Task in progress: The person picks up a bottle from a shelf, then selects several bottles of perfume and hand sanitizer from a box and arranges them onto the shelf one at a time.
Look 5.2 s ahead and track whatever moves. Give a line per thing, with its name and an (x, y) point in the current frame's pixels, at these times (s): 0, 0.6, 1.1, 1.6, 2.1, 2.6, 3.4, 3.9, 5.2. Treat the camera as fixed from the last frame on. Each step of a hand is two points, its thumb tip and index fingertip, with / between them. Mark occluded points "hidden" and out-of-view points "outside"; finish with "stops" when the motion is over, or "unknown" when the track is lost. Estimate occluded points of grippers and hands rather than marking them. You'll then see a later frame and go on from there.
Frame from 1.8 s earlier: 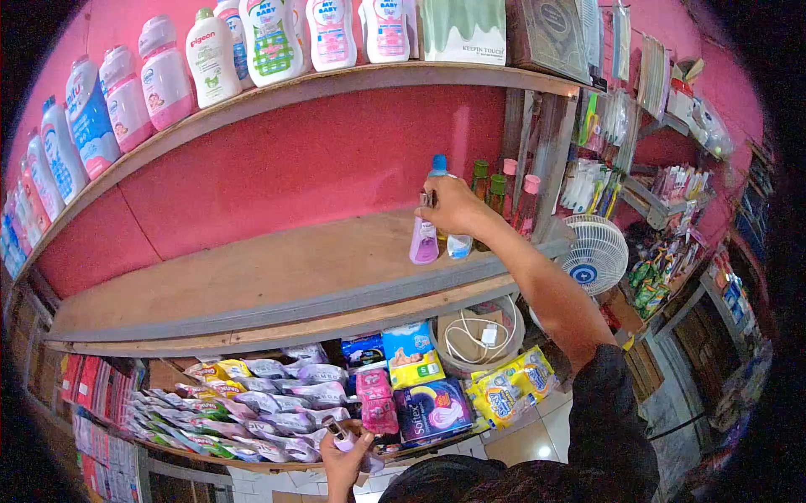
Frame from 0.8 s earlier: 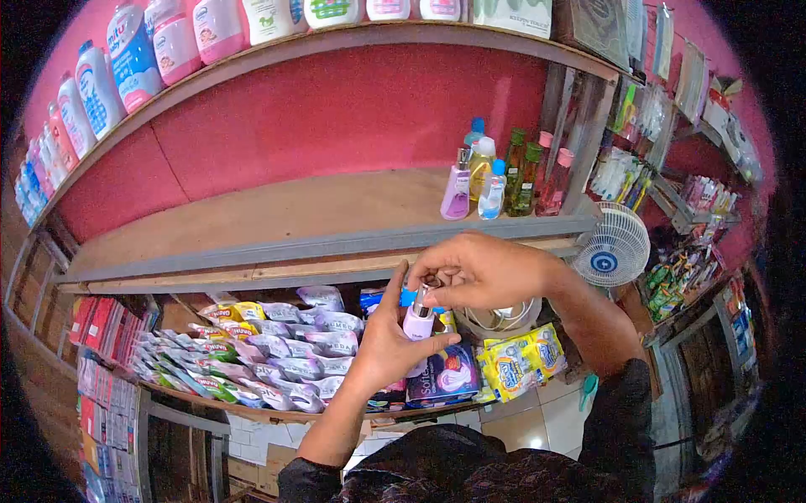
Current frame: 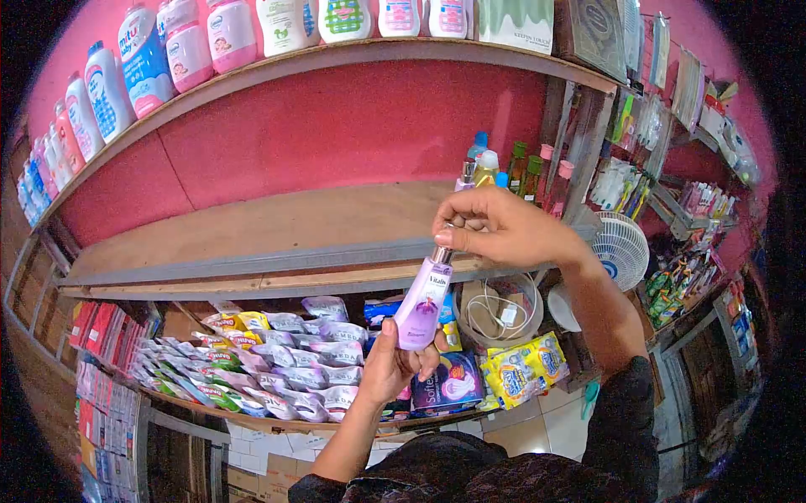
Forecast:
purple perfume bottle: (423, 302) (447, 143) (452, 170) (450, 176) (452, 181) (451, 178) (450, 180) (450, 180) hidden
left hand: (381, 323)/(435, 324) (374, 382)/(398, 377) (365, 398)/(386, 395) (370, 398)/(389, 396) (372, 399)/(389, 396) (374, 404)/(390, 399) (383, 411)/(394, 406) (420, 440)/(412, 434) outside
right hand: (440, 242)/(442, 242) (460, 111)/(465, 103) (451, 140)/(463, 137) (449, 152)/(462, 141) (451, 151)/(459, 144) (452, 151)/(462, 141) (473, 157)/(482, 143) (427, 432)/(414, 411) outside

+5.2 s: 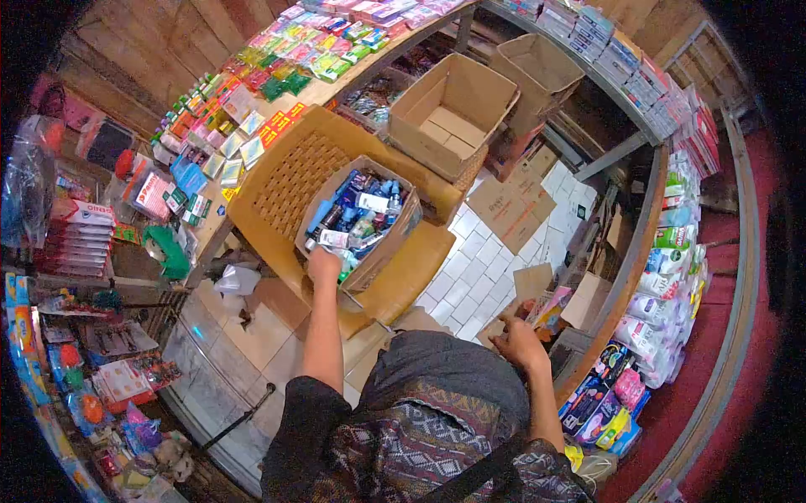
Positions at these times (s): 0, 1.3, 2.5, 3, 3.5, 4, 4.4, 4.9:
small clear bottle with green label: hidden (416, 253) (413, 258) (411, 251) (388, 244) (425, 247) (436, 246) (444, 243)
turquoise hand gel bottle: hidden (318, 256) (313, 252) (310, 255) (361, 251) (397, 244) (409, 241) (420, 236)
turquoise hand gel bottle: hidden (338, 248) (338, 248) (338, 248) hidden hidden hidden (350, 229)
left hand: (337, 252)/(327, 250) (417, 262)/(415, 250) (337, 267)/(312, 264) (319, 258)/(307, 259) (365, 243)/(363, 228) (349, 259)/(351, 252) (357, 254)/(357, 252) (341, 213)/(342, 208)
right hand: (492, 339)/(503, 318) (418, 247)/(416, 244) (433, 232)/(407, 246) (410, 244)/(405, 247) (378, 264)/(378, 253) (409, 259)/(411, 256) (419, 257)/(421, 254) (426, 252)/(428, 252)

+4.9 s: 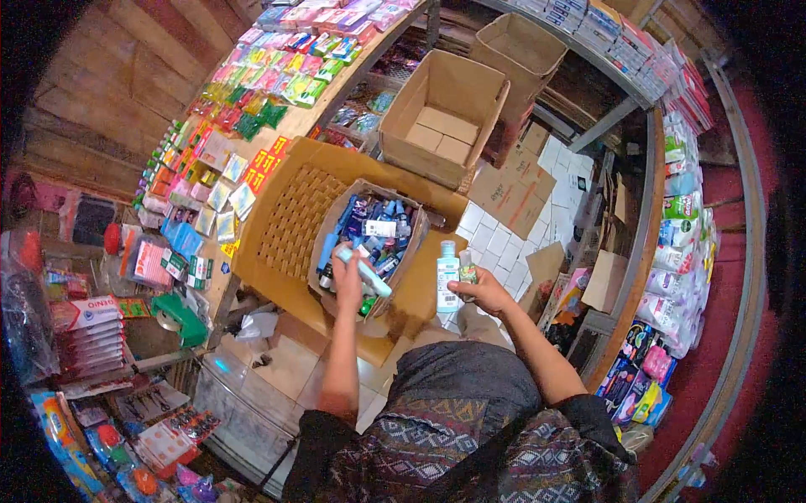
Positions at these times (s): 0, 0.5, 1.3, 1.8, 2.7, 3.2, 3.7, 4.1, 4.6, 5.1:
small clear bottle with green label: (467, 270) (530, 280) (657, 333) (681, 347) hidden (713, 436) stops
turquoise hand gel bottle: (447, 278) (528, 286) (665, 342) (689, 333) (694, 301) (687, 318) (697, 314) (705, 312) (734, 354) hidden
turquoise hand gel bottle: (366, 272) (503, 283) (650, 339) (675, 336) hidden hidden hidden (702, 316) (744, 343) (738, 332)
left hand: (353, 256)/(353, 248) (510, 268)/(523, 253) (655, 326)/(651, 329) (685, 328)/(677, 330) (693, 290)/(685, 298) (689, 313)/(682, 316) (702, 306)/(694, 309) (709, 310)/(702, 313) (737, 352)/(728, 358) (741, 330)/(729, 339)
right hand: (451, 285)/(452, 282) (520, 290)/(518, 282) (663, 337)/(661, 326) (693, 346)/(693, 338) unknown

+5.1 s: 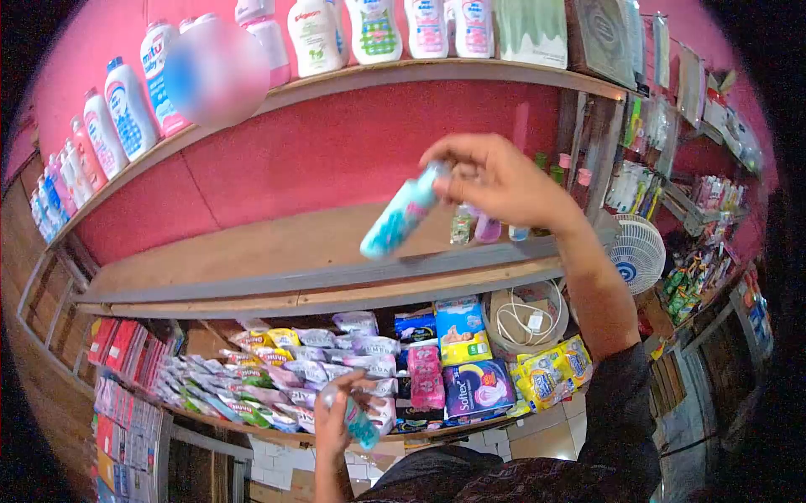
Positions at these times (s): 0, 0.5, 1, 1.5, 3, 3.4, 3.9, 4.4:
turquoise hand gel bottle: (401, 215) (447, 185) (452, 200) stops
turquoise hand gel bottle: (355, 419) (349, 448) (350, 449) (353, 448) (372, 215) (440, 157) (446, 185) (446, 187)
left hand: (341, 393)/(358, 374) (331, 417)/(346, 406) (333, 417)/(346, 405) (336, 417)/(351, 405) (368, 407)/(374, 390) (360, 417)/(360, 404) (363, 419)/(362, 401) (366, 419)/(366, 401)
right hand: (439, 189)/(430, 173) (450, 165)/(447, 154) (459, 180)/(454, 172) (462, 178)/(455, 172) (400, 184)/(390, 169) (444, 142)/(446, 134) (445, 166)/(447, 164) (450, 165)/(452, 163)

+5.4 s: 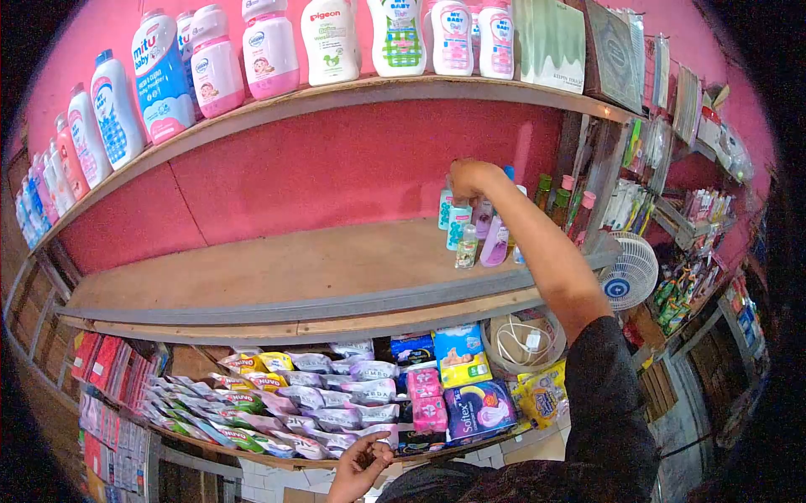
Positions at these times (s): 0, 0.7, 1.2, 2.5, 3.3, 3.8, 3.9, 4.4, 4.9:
small clear bottle with green label: (466, 249) (466, 249) (467, 250) (506, 256) hidden hidden hidden hidden hidden
left hand: (388, 455)/(384, 438) (406, 420)/(395, 397) (470, 249)/(458, 227) (446, 277)/(431, 259) outside outside outside unknown
right hand: (457, 202)/(464, 198) (460, 203)/(465, 190) (482, 202)/(477, 189) (533, 307)/(527, 289) outside outside outside outside outside

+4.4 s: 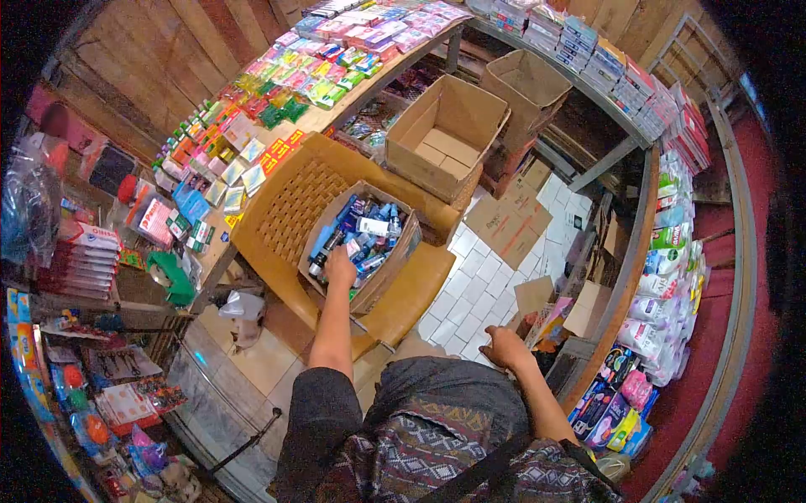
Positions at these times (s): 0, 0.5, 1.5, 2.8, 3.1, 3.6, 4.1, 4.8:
clear bottle with red floral label: (346, 251) (381, 263) (468, 292) (440, 280) (456, 270) (561, 278) (644, 312) (746, 381)
clear bottle with white label: (374, 226) (374, 226) (372, 228) hidden (378, 253) (524, 251) (615, 276) (676, 284)
clear bottle with blue and yellow label: hidden hidden hidden hidden hidden (541, 268) (623, 295) (671, 297)
left hand: (346, 262)/(343, 244) (348, 251)/(347, 242) (378, 235)/(380, 220) (341, 278)/(342, 272) (389, 246)/(386, 245) (546, 267)/(543, 257) (627, 297)/(622, 288) (678, 296)/(678, 296)
right hand: (482, 349)/(489, 331) (464, 327)/(467, 310) (471, 287)/(470, 289) (448, 266)/(442, 267) (464, 260)/(457, 259) (564, 267)/(551, 261) (644, 306)/(637, 300) (730, 391)/(734, 402)

